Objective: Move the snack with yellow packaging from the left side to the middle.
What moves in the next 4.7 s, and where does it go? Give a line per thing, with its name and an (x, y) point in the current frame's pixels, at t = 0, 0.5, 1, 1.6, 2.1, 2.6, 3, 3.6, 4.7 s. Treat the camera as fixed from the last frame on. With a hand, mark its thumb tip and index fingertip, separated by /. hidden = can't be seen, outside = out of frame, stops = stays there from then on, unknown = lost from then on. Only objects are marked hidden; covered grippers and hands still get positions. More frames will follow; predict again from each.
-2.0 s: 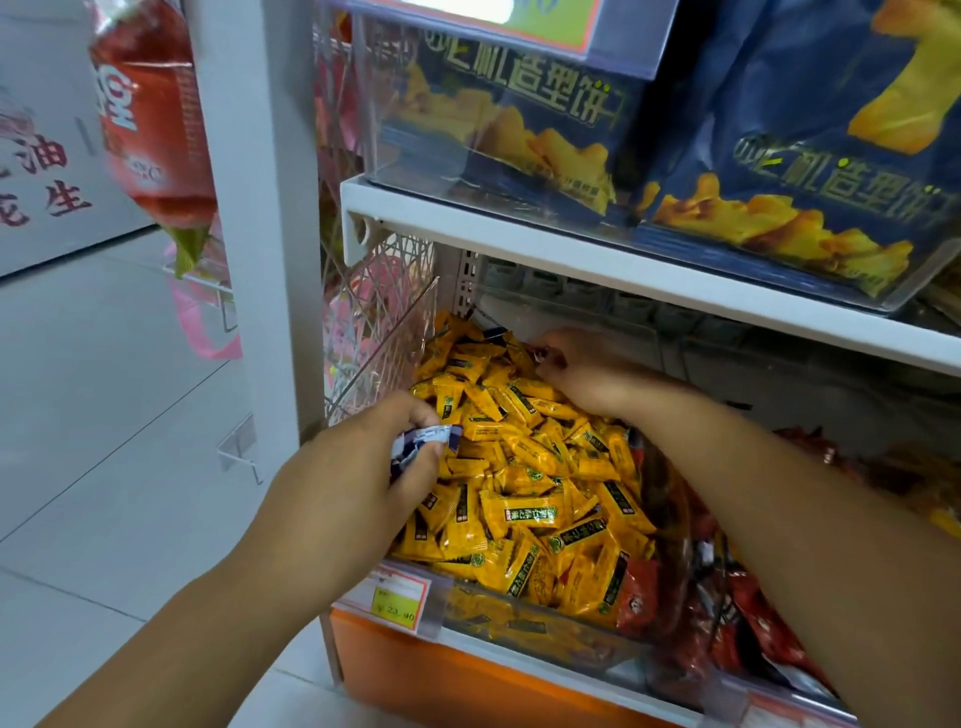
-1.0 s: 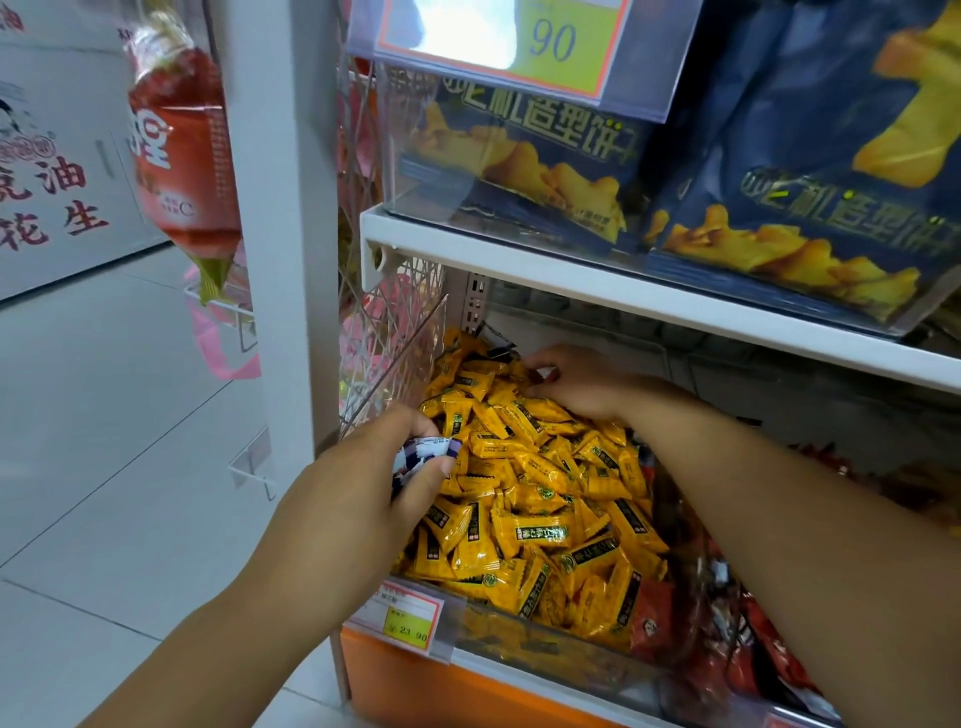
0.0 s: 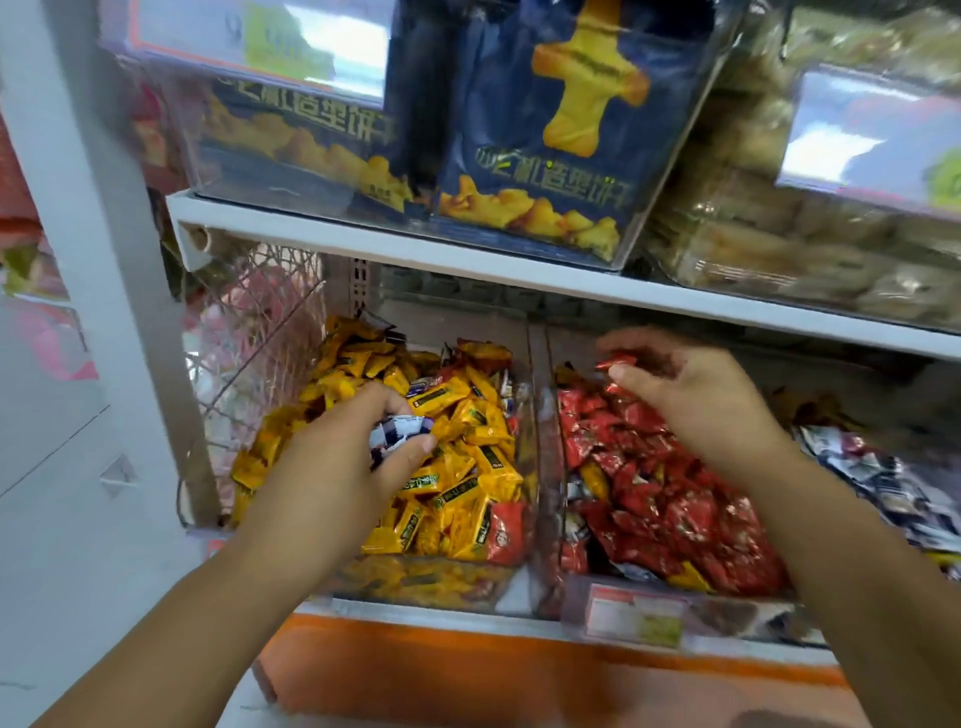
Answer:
bunch of purple-and-white candies: (398, 434) (440, 442) (317, 421) (323, 409) (326, 426) (301, 420) (280, 423) (282, 425) (792, 471)
purple-and-white wrapped candy: hidden hidden (432, 389) (398, 380) (363, 417) (334, 406) (314, 408) (315, 410) (830, 475)
dark purple-and-white wrapped candy: hidden hidden hidden hidden hidden (431, 351) (386, 322) (405, 340) outside
left hand: (431, 438)/(412, 436) (471, 444)/(458, 442) (352, 417)/(333, 415) (365, 410)/(355, 400) (360, 431)/(356, 429) (337, 422)/(329, 415) (319, 426)/(313, 417) (319, 427)/(312, 417) (818, 488)/(828, 483)
right hand: (606, 368)/(589, 349) (636, 402)/(608, 381) (456, 370)/(440, 360) (397, 400)/(390, 370) (448, 354)/(424, 340) (437, 371)/(430, 342) (386, 325)/(372, 306) (391, 360)/(383, 337) (916, 471)/(899, 448)

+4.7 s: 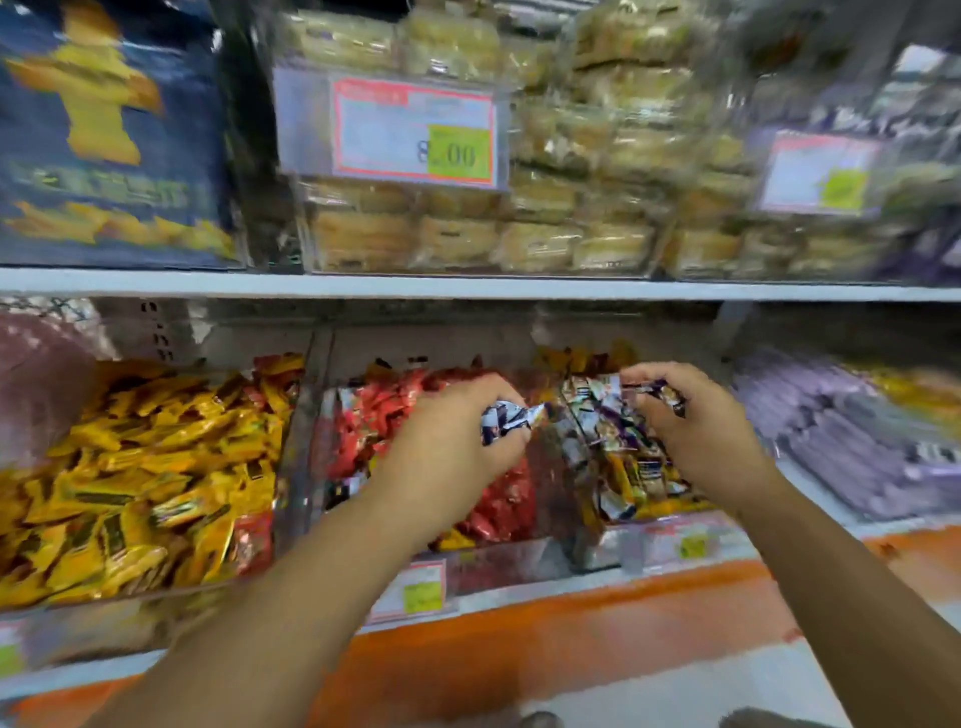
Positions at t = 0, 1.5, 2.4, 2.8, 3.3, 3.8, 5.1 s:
left hand: (528, 429)/(530, 423) (336, 476)/(350, 407) (140, 494)/(160, 423) (55, 549)/(92, 450) (57, 549)/(86, 435) (78, 523)/(106, 435) (123, 504)/(142, 436)
right hand: (633, 397)/(616, 381) (546, 416)/(539, 377) (338, 409)/(315, 374) (204, 476)/(159, 417) (168, 489)/(131, 427) (256, 423)/(240, 382) (314, 401)/(289, 396)

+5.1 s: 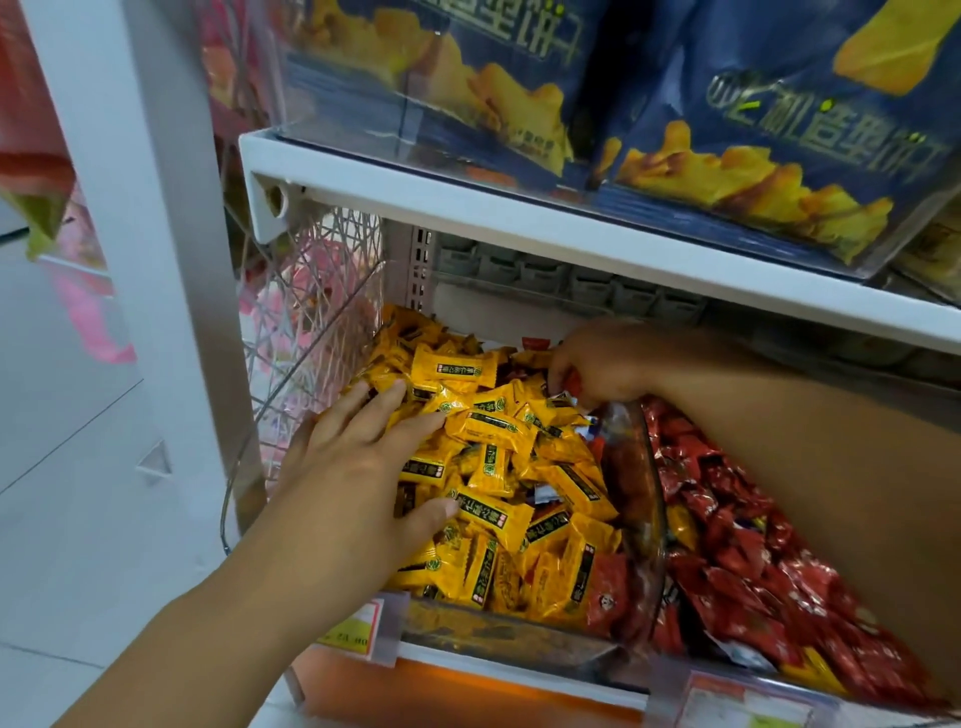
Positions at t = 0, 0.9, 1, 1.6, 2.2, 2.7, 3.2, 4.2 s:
small red wrapped candy: (572, 384) (595, 411) (659, 386) hidden hidden hidden hidden hidden
handful of purple-and-white candies: hidden (523, 423) (503, 426) (430, 408) (442, 419) (389, 420) (385, 421) (363, 426)
purple-and-white wrapped candy: hidden hidden hidden (567, 415) (524, 418) (405, 414) (399, 415) (378, 421)
small red wrapped candy: (536, 345) (536, 345) (536, 345) (536, 345) (536, 345) (536, 345) (541, 341) (551, 332)
left hand: (462, 502)/(447, 411) (522, 436)/(542, 381) (505, 434)/(530, 393) (443, 414)/(463, 401) (495, 414)/(478, 436) (428, 412)/(436, 410) (419, 412)/(431, 406) (401, 424)/(411, 415)
right hand: (579, 406)/(545, 390) (569, 420)/(555, 380) (632, 394)/(623, 370) (578, 428)/(557, 401) (526, 408)/(510, 388) (544, 344)/(519, 327) (535, 385)/(504, 352) (533, 354)/(506, 333)

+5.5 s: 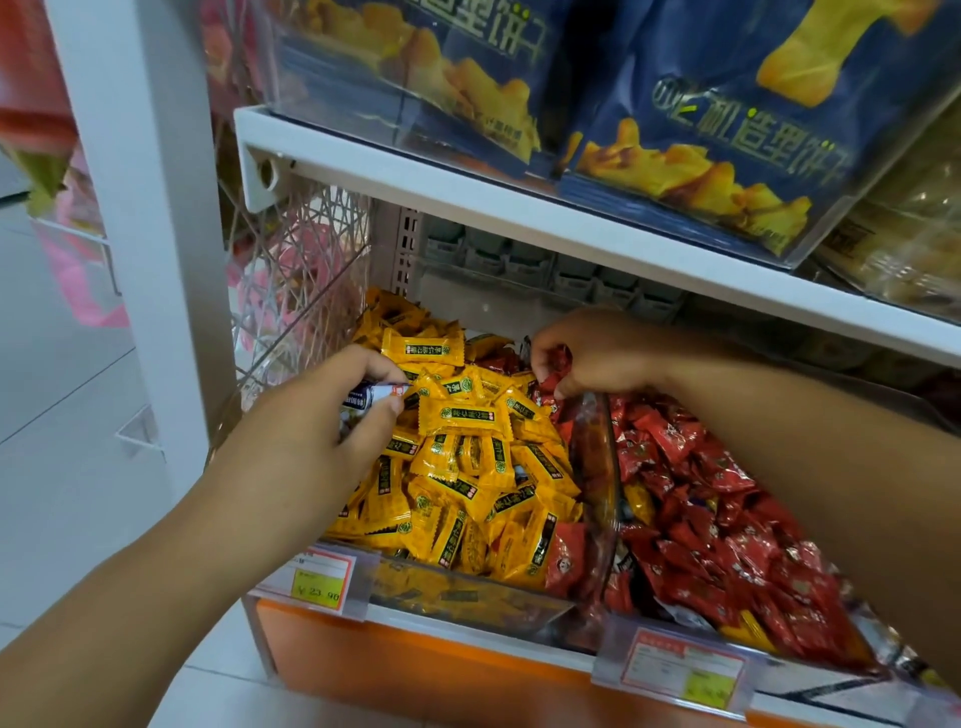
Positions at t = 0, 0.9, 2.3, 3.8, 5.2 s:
handful of purple-and-white candies: (369, 398) (423, 405) (432, 475) (264, 495) (167, 541)
purple-and-white wrapped candy: (383, 393) (434, 402) (446, 473) hidden hidden
red wrapped candies: (554, 371) (691, 367) hidden hidden hidden
left hand: (407, 398)/(414, 393) (453, 411)/(457, 408) (472, 480)/(471, 481) (310, 486)/(310, 494) (223, 528)/(225, 532)
right hand: (551, 394)/(535, 379) (653, 386)/(664, 362) (534, 498)/(512, 488) (426, 479)/(392, 462) (333, 441)/(329, 440)

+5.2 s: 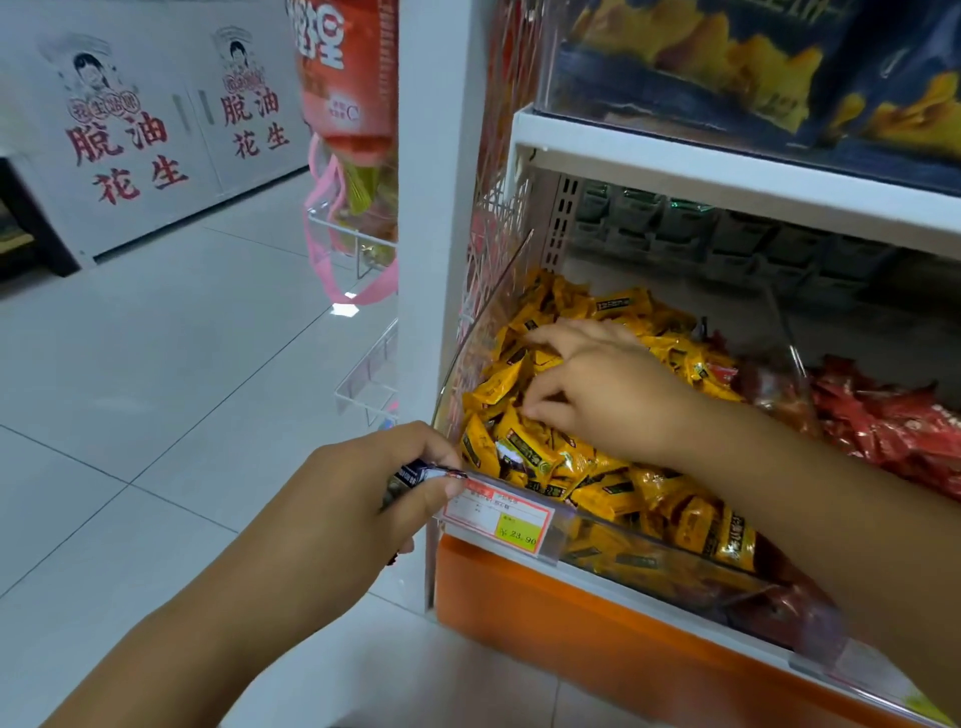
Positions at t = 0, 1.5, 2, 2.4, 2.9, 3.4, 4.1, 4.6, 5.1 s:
handful of purple-and-white candies: (419, 477) (399, 482) stops
purple-and-white wrapped candy: (510, 455) (523, 407) (505, 446) (538, 374) (528, 393) (535, 392) (500, 397) (547, 365) (499, 391)
left hand: (455, 473)/(461, 476) (439, 488)/(450, 476) (435, 493)/(447, 489) (433, 491)/(440, 491) (438, 490)/(444, 487) (443, 484)/(449, 484) stops
right hand: (518, 410)/(509, 410) (465, 424)/(454, 422) (464, 465)/(455, 456) (519, 394)/(499, 375) (480, 427)/(498, 393) (517, 400)/(502, 385) (473, 405)/(482, 377) (498, 394)/(490, 364) (465, 416)/(480, 392)

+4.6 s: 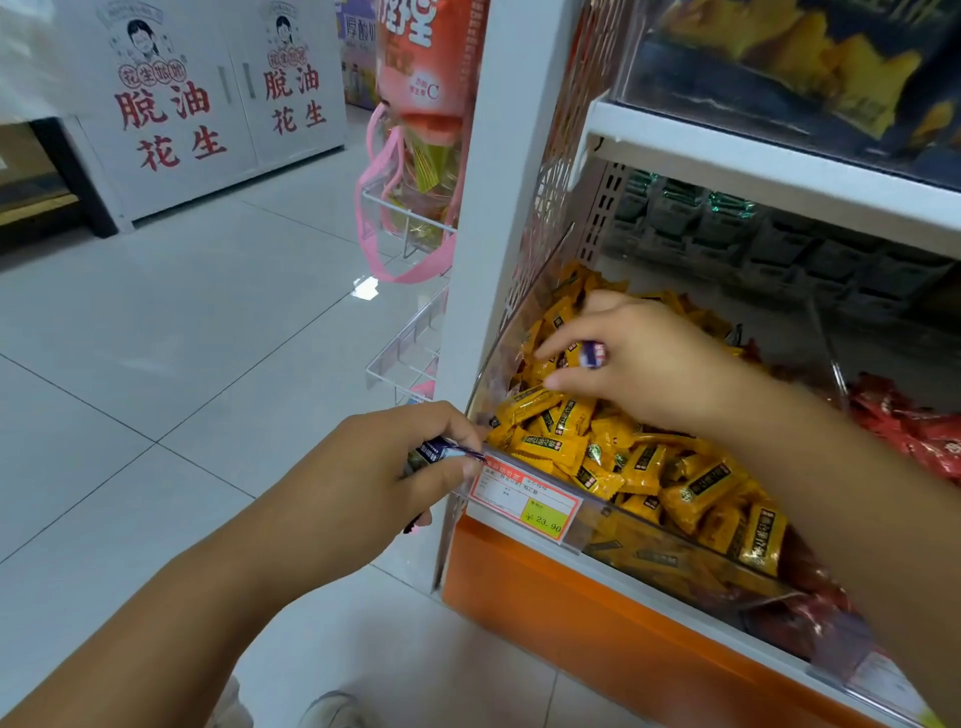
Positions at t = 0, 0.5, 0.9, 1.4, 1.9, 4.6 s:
purple-and-white wrapped candy: (592, 354) (535, 377) (539, 385) (538, 391) (565, 374) hidden
purple-and-white wrapped candy: hidden hidden (510, 406) (506, 418) (520, 384) hidden
left hand: (476, 457)/(484, 459) (482, 456)/(491, 457) (482, 459)/(490, 460) (484, 457)/(492, 458) (485, 451)/(493, 453) (500, 481)/(530, 426)
right hand: (538, 379)/(530, 350) (498, 400)/(512, 378) (497, 422)/(513, 375) (494, 424)/(508, 401) (520, 377)/(522, 363) (566, 414)/(539, 390)

